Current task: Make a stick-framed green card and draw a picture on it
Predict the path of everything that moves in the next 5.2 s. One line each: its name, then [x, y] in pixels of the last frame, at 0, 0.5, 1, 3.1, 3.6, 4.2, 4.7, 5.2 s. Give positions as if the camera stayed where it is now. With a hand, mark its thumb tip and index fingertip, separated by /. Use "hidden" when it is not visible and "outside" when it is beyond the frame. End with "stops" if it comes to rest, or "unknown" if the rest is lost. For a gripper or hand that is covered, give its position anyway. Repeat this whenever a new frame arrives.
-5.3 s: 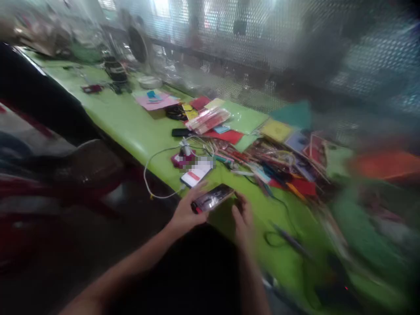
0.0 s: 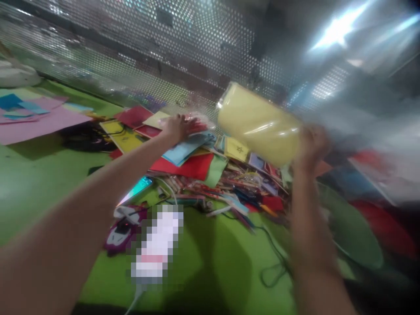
red and clear plastic packet: [196, 123] hidden hidden [163, 140] stops
green paper pack in plastic sleeve: [259, 124] [198, 140] [202, 142] [208, 129] [194, 119] [206, 129] stops
blue paper sheet: [186, 150] [186, 150] [186, 150] [178, 151] [186, 139] [273, 134] [221, 257] [289, 264]
light green paper sheet: hidden hidden hidden hidden [185, 133] [252, 158] [237, 206] [221, 259]
left hand: [195, 132]/[195, 121] [175, 118]/[173, 119] [172, 129]/[171, 129] [183, 100]/[178, 100] [178, 127]/[177, 119] [167, 139]/[176, 118] [190, 297]/[205, 254] outside/[218, 258]
right hand: [306, 127]/[301, 128] [226, 161]/[219, 157] [236, 169]/[229, 160] [195, 156]/[188, 154] [199, 132]/[196, 134] [275, 162]/[281, 161] [221, 305]/[206, 287] [319, 311]/[318, 289]

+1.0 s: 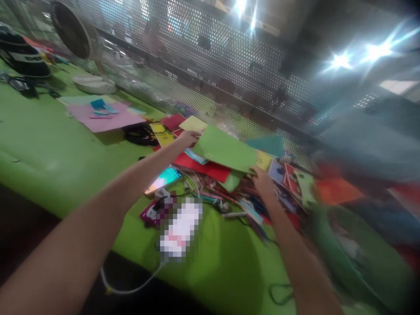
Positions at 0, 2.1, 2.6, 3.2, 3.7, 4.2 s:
green paper pack in plastic sleeve: [225, 149] [231, 137] [220, 128] [229, 138] stops
blue paper sheet: [196, 157] [203, 154] [211, 144] [294, 152] [232, 264] [305, 288]
light green paper sheet: hidden hidden [211, 139] [272, 168] [252, 210] [231, 259]
left hand: [202, 134]/[201, 135] [215, 112]/[211, 111] [208, 133]/[208, 127] [198, 142]/[208, 126] [207, 275]/[222, 242] [230, 301]/[233, 248]
right hand: [254, 177]/[248, 168] [219, 160]/[213, 157] [226, 139]/[222, 141] [296, 171]/[302, 172] [228, 301]/[216, 279] outside/[332, 304]

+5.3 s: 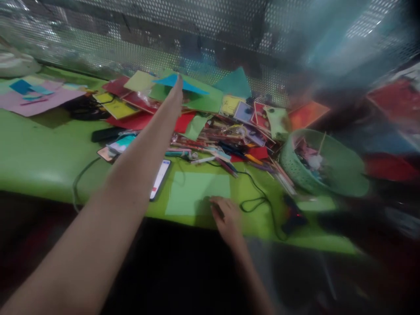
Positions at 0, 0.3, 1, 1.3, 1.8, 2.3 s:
right hand: [213, 207]/[207, 202] [211, 210]/[205, 205] [226, 212]/[221, 208] [225, 171]/[221, 167] [213, 148]/[213, 148] [230, 196]/[234, 193]

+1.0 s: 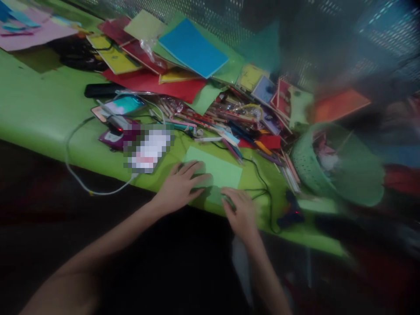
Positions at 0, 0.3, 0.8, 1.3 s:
left hand: [201, 187]/[208, 176] [201, 187]/[208, 175] [195, 183]/[202, 171] [200, 189]/[207, 185]
right hand: [223, 198]/[219, 193] [230, 156]/[226, 151] [221, 128]/[220, 128] [232, 184]/[238, 182]

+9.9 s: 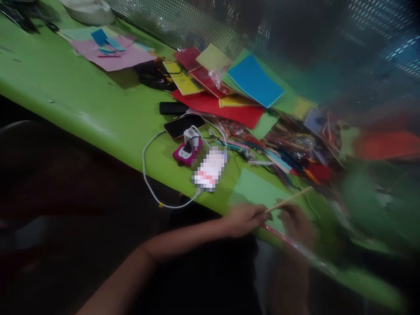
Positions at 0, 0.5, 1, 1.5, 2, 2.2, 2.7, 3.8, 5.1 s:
wooden stick: [286, 200] [306, 201] [312, 202] [301, 198] [260, 185] [261, 184] [266, 186] [267, 187] [269, 184]
wooden stick: [287, 199] [308, 201] [308, 202] [297, 197] [258, 183] [261, 181] stops
clear plastic stick wrapper: [299, 248] [289, 236] [291, 289] hidden hidden hidden hidden hidden hidden
left hand: [269, 217]/[266, 222] [267, 210]/[270, 211] [287, 284]/[293, 284] [250, 220]/[258, 206] [248, 208]/[252, 190] [249, 205]/[252, 185] [250, 201]/[253, 184] [250, 207]/[254, 186] [251, 205]/[256, 184]
right hand: [281, 209]/[278, 204] [304, 201]/[295, 202] [315, 200]/[310, 199] [296, 203]/[291, 199] [261, 187]/[257, 183] [265, 184]/[261, 179] [305, 196]/[299, 189] [283, 199]/[276, 195] [317, 204]/[309, 199]

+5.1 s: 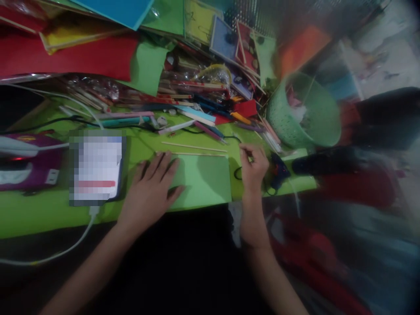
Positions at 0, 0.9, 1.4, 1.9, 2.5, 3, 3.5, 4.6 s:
wooden stick: [195, 147] [193, 143] [216, 152] [228, 179] [225, 180] [225, 184] stops
left hand: [182, 184]/[180, 159] [183, 184]/[179, 160] [180, 180]/[176, 158] [197, 181]/[197, 157] [217, 183]/[222, 166] [217, 183]/[224, 168] [217, 183]/[226, 169] [206, 169]/[211, 146]
right hand: [245, 149]/[238, 147] [214, 144]/[215, 145] [233, 168]/[233, 167] [232, 198]/[226, 191] [230, 197]/[224, 191] [229, 196]/[225, 188] [236, 186]/[231, 175] [232, 129]/[233, 125]

